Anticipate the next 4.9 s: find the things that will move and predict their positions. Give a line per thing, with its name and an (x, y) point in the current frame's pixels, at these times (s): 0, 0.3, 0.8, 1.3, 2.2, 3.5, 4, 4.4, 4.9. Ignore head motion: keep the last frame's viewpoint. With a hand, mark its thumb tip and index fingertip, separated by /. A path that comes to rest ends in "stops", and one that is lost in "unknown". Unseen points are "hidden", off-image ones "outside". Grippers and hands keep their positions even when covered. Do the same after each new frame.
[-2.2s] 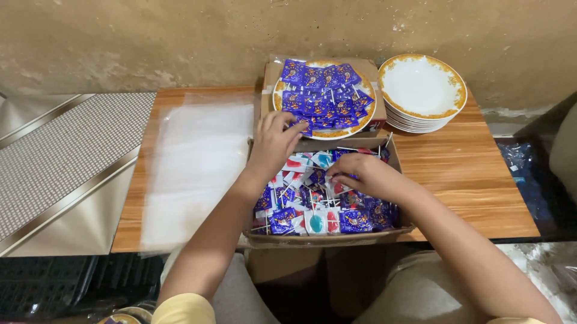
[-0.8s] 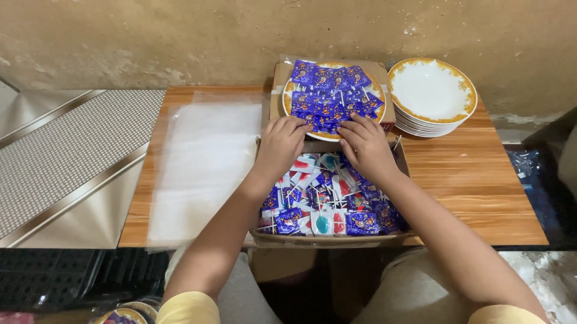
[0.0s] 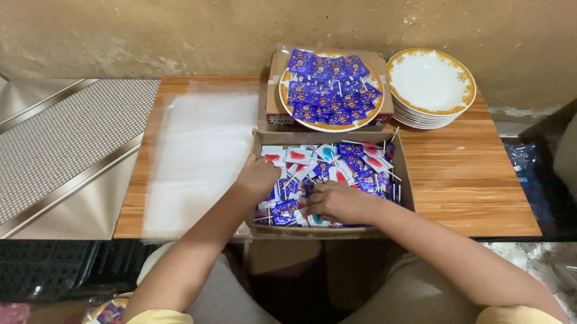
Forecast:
purple-wrapped lollipop: hidden hidden (303, 157) (310, 118) (325, 131) (325, 116) stops
left hand: (269, 180)/(274, 180) (273, 188)/(277, 185) (302, 162)/(298, 154) (309, 125)/(305, 122) (319, 138)/(325, 130) (320, 124)/(320, 120) (329, 140)/(332, 121) (328, 143)/(328, 116) (309, 136)/(296, 105)
right hand: (319, 218)/(311, 214) (321, 201)/(322, 195) (311, 185)/(303, 171) (328, 178)/(319, 171) (331, 182)/(323, 173) (337, 186)/(327, 170) (326, 191)/(323, 179) (322, 186)/(325, 187) (392, 118)/(388, 110)

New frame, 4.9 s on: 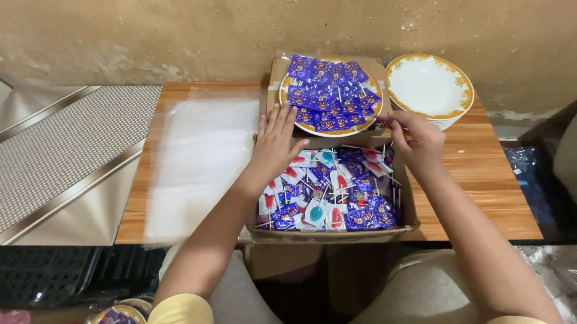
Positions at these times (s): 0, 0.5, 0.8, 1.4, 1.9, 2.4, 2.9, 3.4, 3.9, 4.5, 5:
purple-wrapped lollipop: (371, 113) (361, 119) stops
purple-wrapped lollipop: hidden hidden hidden hidden hidden (344, 142) (354, 109) (345, 106) (330, 95) (304, 89) (300, 89)
purple-wrapped lollipop: hidden hidden hidden hidden hidden (323, 184) (288, 140) (275, 134) (267, 139) (274, 141) (287, 136)
left hand: (309, 140)/(296, 110) (313, 140)/(303, 111) (311, 138)/(303, 112) (306, 171)/(305, 164) (305, 184)/(306, 180) (321, 177)/(325, 172) (285, 147)/(290, 131) (273, 140)/(275, 124) (264, 145)/(267, 129) (269, 149)/(272, 131) (279, 137)/(276, 117)
right hand: (390, 122)/(386, 114) (368, 129)/(368, 126) (361, 130)/(360, 125) (369, 161)/(369, 160) (387, 169)/(385, 172) (361, 154)/(355, 151) (376, 120)/(377, 115) (361, 107)/(363, 110) (352, 102)/(353, 105) (321, 98)/(322, 97) (311, 140)/(312, 137)

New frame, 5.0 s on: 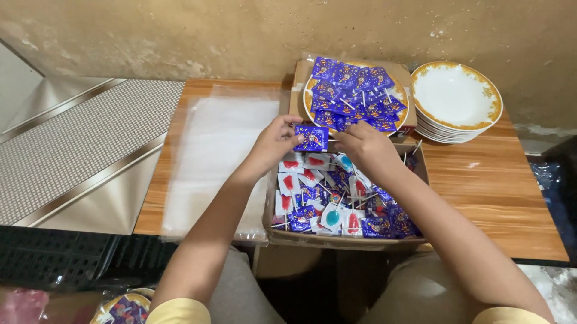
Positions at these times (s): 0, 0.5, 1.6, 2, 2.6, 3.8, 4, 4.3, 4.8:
purple-wrapped lollipop: (311, 139) (364, 119) (364, 99) (353, 97) stops
purple-wrapped lollipop: hidden hidden hidden hidden hidden (388, 178) (380, 165) (384, 118) (386, 98)
left hand: (303, 139)/(301, 119) (315, 132)/(312, 115) (303, 135)/(304, 119) (309, 147)/(313, 132) (314, 174)/(317, 171) (326, 174)/(329, 178) (323, 170)/(327, 174) (324, 171)/(330, 176) (325, 174)/(332, 177)
right hand: (335, 144)/(337, 141) (385, 123)/(389, 123) (386, 110)/(386, 109) (366, 111)/(371, 108) (380, 200)/(371, 194) (401, 185)/(395, 186) (411, 155)/(409, 152) (416, 123)/(418, 119) (410, 111)/(411, 108)

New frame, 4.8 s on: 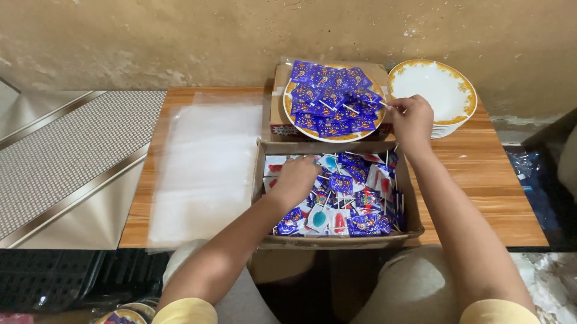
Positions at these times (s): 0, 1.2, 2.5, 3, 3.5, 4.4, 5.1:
gold-rimmed white plate: (334, 103) (334, 103) (336, 102) (334, 98) (335, 96) (337, 87) (334, 88)
clear plastic bag: hidden hidden hidden (311, 95) (312, 96) (334, 133) (328, 144)
purple-wrapped lollipop: (341, 184) (349, 113) (346, 99) hidden hidden hidden hidden
left hand: (310, 176)/(317, 178) (323, 126)/(322, 128) (290, 116)/(280, 92) (285, 113)/(286, 100) (290, 119)/(287, 116) (298, 165)/(295, 161) (286, 190)/(282, 186)
right hand: (389, 109)/(390, 107) (387, 108)/(388, 109) (376, 115)/(375, 109) (370, 118)/(374, 113) (361, 120)/(367, 113) (357, 112)/(368, 105) (352, 110)/(365, 106)

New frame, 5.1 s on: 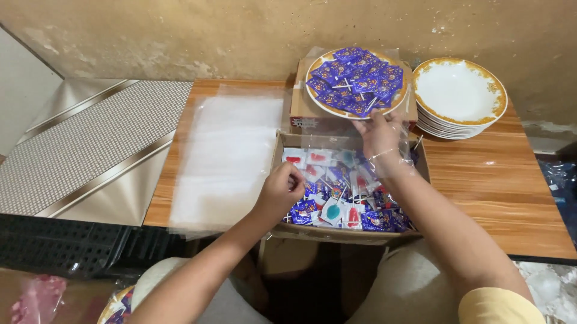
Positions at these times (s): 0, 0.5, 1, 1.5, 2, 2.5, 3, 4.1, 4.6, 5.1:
clear plastic bag: (347, 140) (355, 141) (352, 144) (353, 151) (356, 147) (356, 142) (355, 138) (356, 119) (355, 119) (355, 115)
left hand: (302, 183)/(299, 178) (307, 147)/(299, 145) (310, 179)/(307, 185) (301, 200)/(298, 201) (307, 138)/(314, 144) (307, 139)/(313, 137) (306, 141)/(307, 147) (301, 129)/(306, 135) stops
right hand: (374, 107)/(387, 104) (339, 206)/(318, 205) (388, 154)/(394, 163) (418, 188)/(420, 191) (409, 135)/(404, 147) (404, 138)/(407, 142) (409, 140)/(408, 142) (428, 124)/(418, 131) (406, 134)/(404, 140) (409, 137)/(409, 142)

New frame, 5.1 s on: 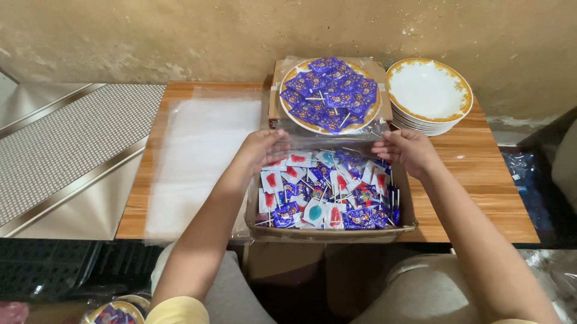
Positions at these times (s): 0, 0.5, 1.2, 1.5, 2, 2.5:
gold-rimmed white plate: (330, 96) (330, 96) (330, 96) (327, 102) (319, 109) (323, 133)
clear plastic bag: (332, 113) (333, 107) (333, 103) (331, 108) (322, 110) (325, 133)
left hand: (281, 133)/(287, 135) (289, 135)/(283, 138) (285, 147)/(297, 146) (267, 123)/(290, 120) (271, 118)/(284, 118) (268, 129)/(286, 131)
right hand: (384, 133)/(385, 139) (358, 132)/(358, 138) (348, 121)/(358, 119) (349, 125)/(356, 126) (366, 127)/(345, 124) (379, 116)/(357, 117)

